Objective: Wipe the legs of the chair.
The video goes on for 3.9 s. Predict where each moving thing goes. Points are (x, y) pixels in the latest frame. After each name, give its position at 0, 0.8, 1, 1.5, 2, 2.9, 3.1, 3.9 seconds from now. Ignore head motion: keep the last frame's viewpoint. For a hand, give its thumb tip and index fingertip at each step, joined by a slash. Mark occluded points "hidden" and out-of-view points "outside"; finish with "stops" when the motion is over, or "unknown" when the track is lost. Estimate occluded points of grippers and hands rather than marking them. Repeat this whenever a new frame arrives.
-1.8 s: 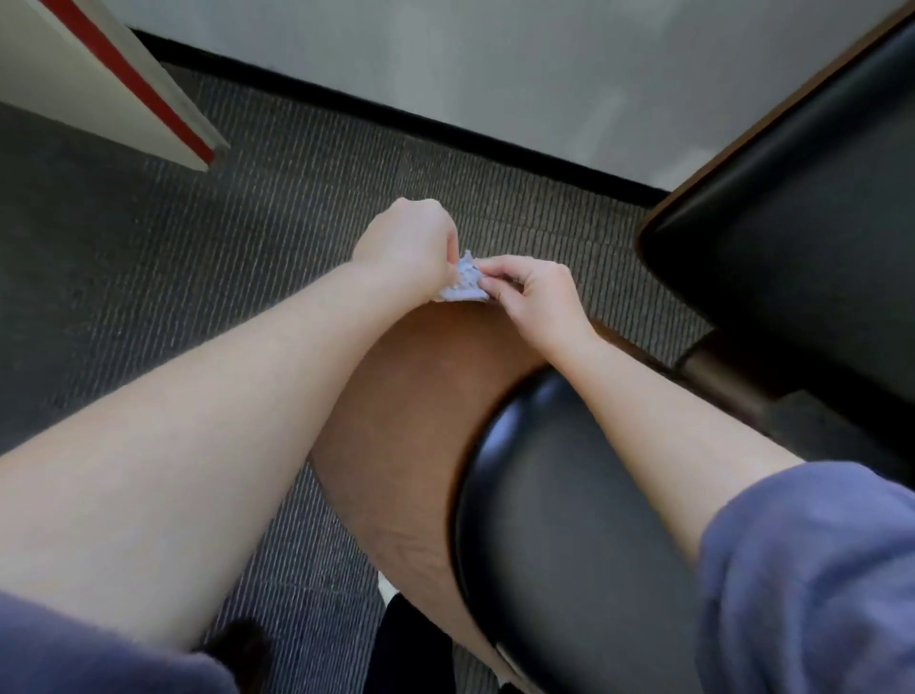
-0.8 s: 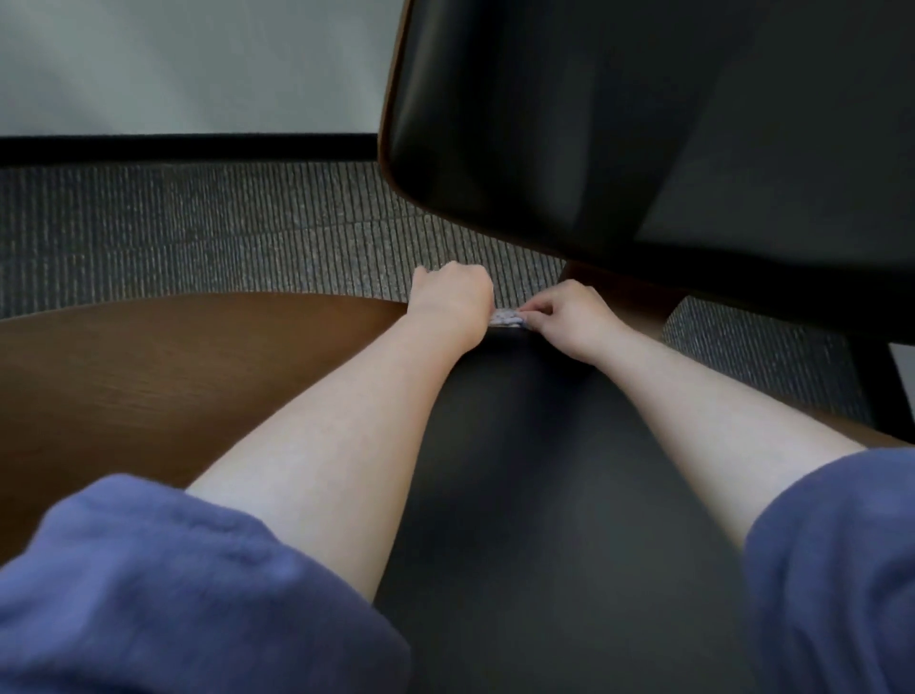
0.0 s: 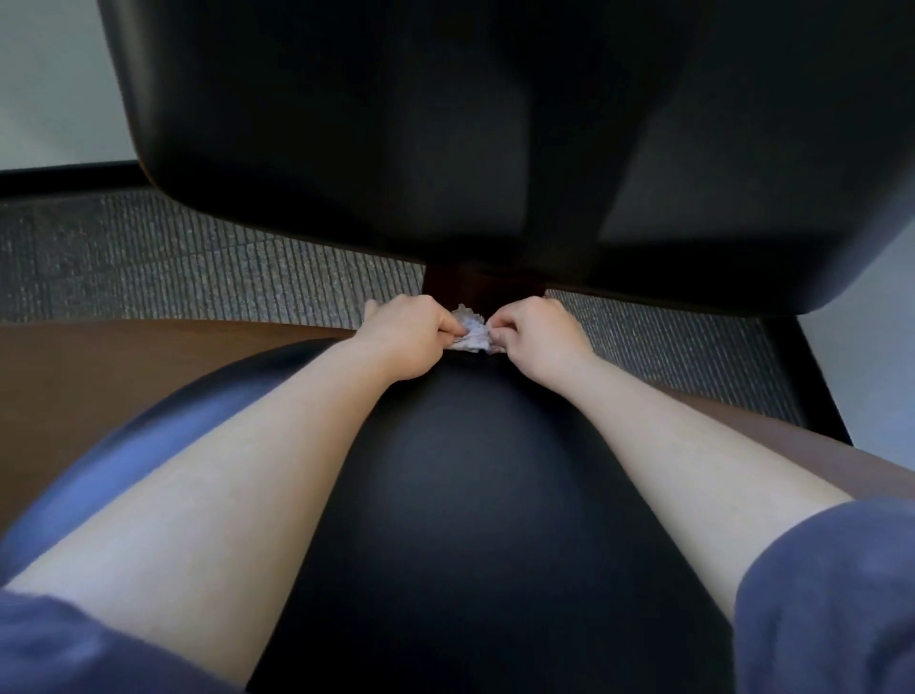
gray dotted cleaning cloth: (472, 332) (649, 376) (727, 400) outside hidden outside outside (776, 651)
left hand: (454, 327)/(470, 319) (625, 363)/(640, 361) (706, 388)/(713, 397) outside unknown
right hand: (495, 328)/(484, 336) (678, 368)/(666, 363) (753, 392)/(745, 389) outside unknown

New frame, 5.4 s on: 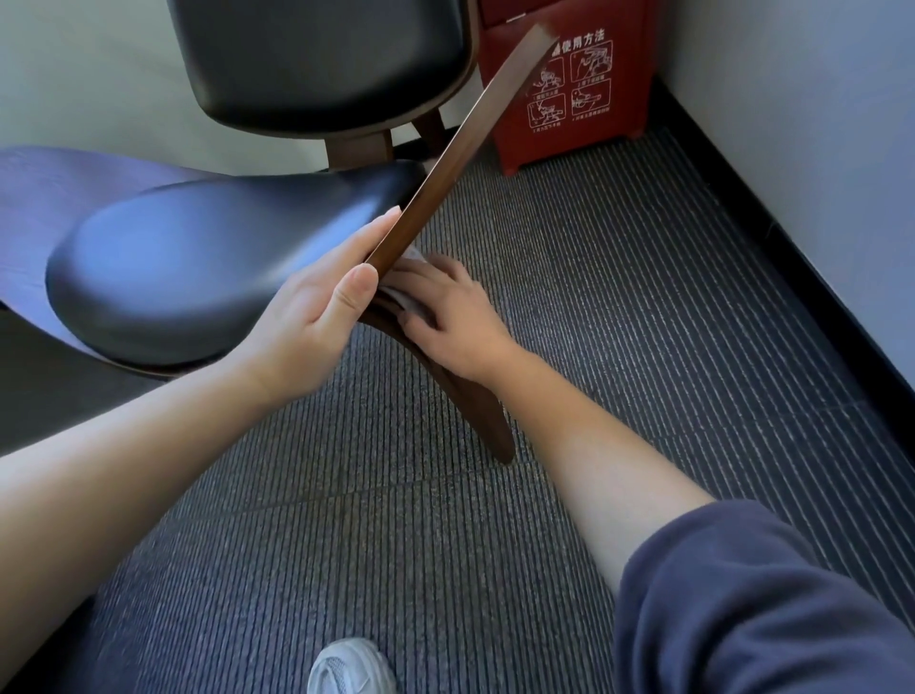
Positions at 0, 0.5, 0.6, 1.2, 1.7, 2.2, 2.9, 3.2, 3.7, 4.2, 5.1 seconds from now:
gray dotted cleaning cloth: (407, 286) (413, 265) (411, 276) (454, 303) (469, 326) (482, 359) (500, 414) (500, 415) (410, 346) (367, 443) outside
left hand: (377, 255)/(397, 220) (378, 257)/(400, 227) (380, 258)/(399, 226) (373, 253)/(395, 218) (371, 255)/(393, 222) (376, 254)/(396, 227) (371, 259)/(393, 225) (371, 257)/(391, 221) (381, 265)/(392, 209) (255, 356)/(284, 319) outside
right hand: (403, 310)/(381, 269) (392, 305)/(393, 252) (381, 326)/(389, 262) (439, 312)/(465, 279) (451, 348)/(471, 313) (477, 374)/(493, 349) (463, 443)/(509, 405) (455, 446)/(503, 409) (416, 358)/(391, 289) (378, 455)/(373, 404) outside

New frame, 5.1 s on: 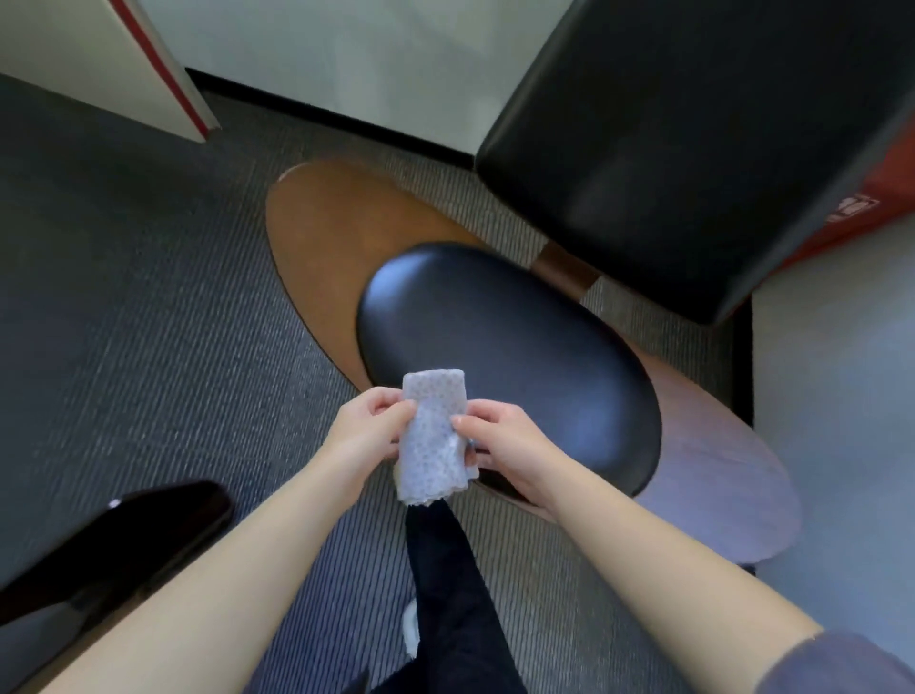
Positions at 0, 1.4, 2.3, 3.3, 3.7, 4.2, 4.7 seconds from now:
gray dotted cleaning cloth: (433, 435) (218, 182) (306, 275) (372, 285) (357, 284) stops
left hand: (410, 408)/(417, 405) (220, 168)/(211, 179) (310, 268)/(296, 275) (352, 298)/(382, 283) (333, 300)/(372, 291) (320, 332)/(368, 297) (321, 332)/(368, 297)
right hand: (454, 422)/(439, 421) (274, 211)/(333, 201) (317, 314)/(348, 281) (312, 312)/(338, 279) (311, 310)/(338, 279) (310, 309)/(337, 278) (317, 322)/(343, 281)

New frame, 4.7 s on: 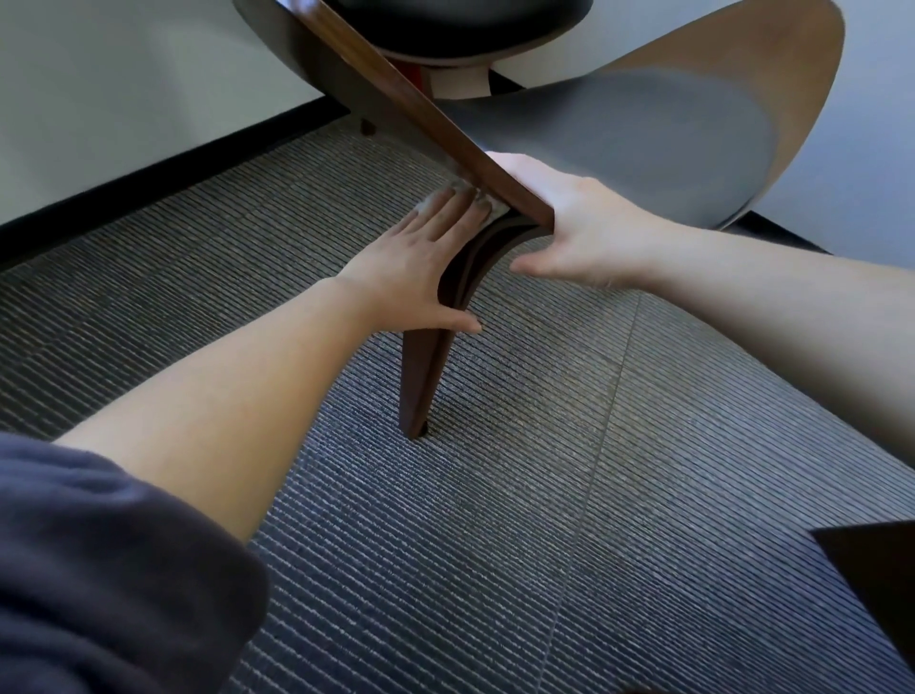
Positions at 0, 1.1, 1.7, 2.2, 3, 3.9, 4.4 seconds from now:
gray dotted cleaning cloth: (460, 206) (461, 209) (445, 210) (441, 236) (445, 268) (398, 331) (395, 382)
left hand: (482, 326)/(480, 195) (478, 305)/(483, 193) (481, 301)/(450, 188) (485, 339)/(442, 227) (477, 361)/(442, 274) (469, 376)/(393, 326) (456, 419)/(387, 376)

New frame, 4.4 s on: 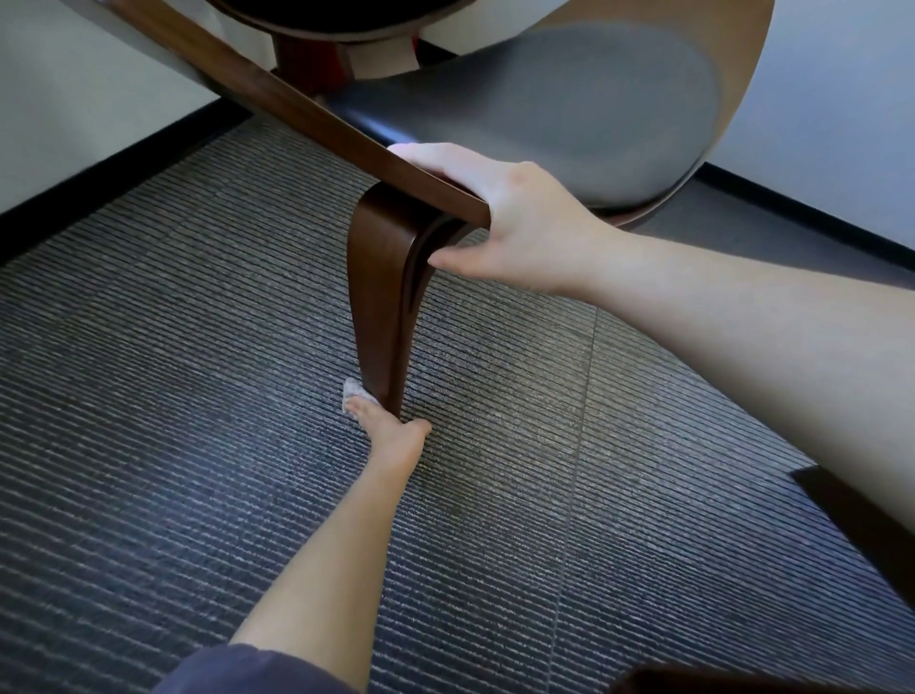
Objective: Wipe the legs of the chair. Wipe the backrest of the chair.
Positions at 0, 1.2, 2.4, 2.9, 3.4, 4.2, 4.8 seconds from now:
gray dotted cleaning cloth: (357, 398) (367, 403) (349, 223) outside outside outside (385, 85)
left hand: (428, 426)/(349, 392) (446, 424)/(357, 394) (268, 273)/(378, 107) outside outside outside (421, 89)/(383, 96)
right hand: (435, 262)/(393, 161) (436, 256)/(392, 159) (487, 296)/(409, 156) outside outside outside (396, 74)/(383, 87)

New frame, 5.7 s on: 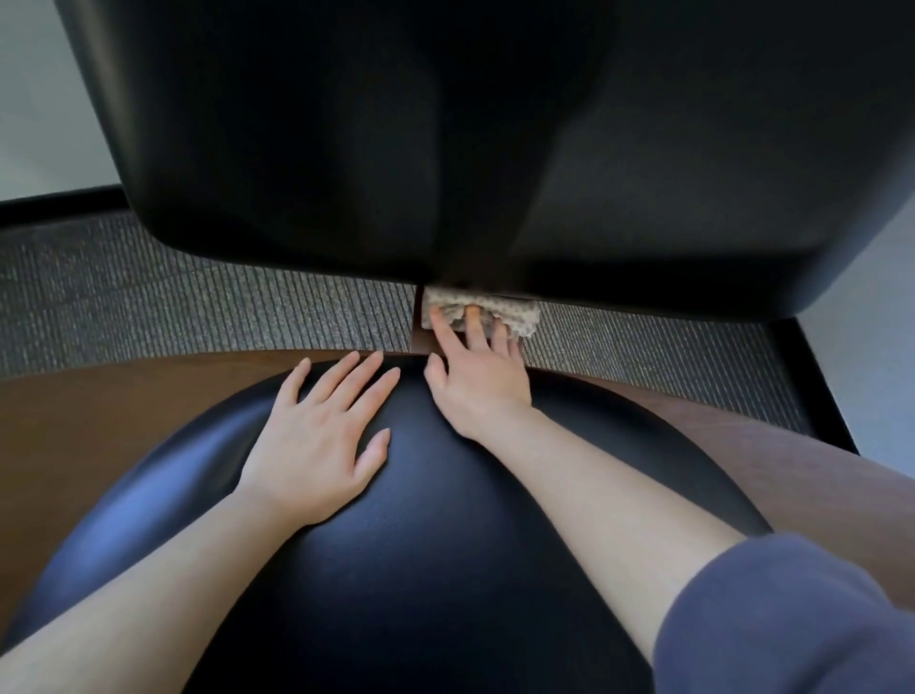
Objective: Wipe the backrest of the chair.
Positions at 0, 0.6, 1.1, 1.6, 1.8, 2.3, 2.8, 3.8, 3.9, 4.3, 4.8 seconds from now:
gray dotted cleaning cloth: (482, 312) (502, 339) (476, 333) (469, 339) (466, 339) (486, 341) outside hidden hidden hidden hidden
left hand: (383, 430)/(386, 373) (381, 431)/(384, 373) (386, 433)/(389, 378) (385, 435)/(383, 381) (389, 428)/(389, 374) (458, 309)/(457, 312) outside unknown
right hand: (433, 351)/(436, 301) (490, 351)/(486, 360) (463, 360)/(460, 340) (484, 348)/(485, 341) (496, 352)/(481, 356) (532, 336)/(526, 345) outside unknown

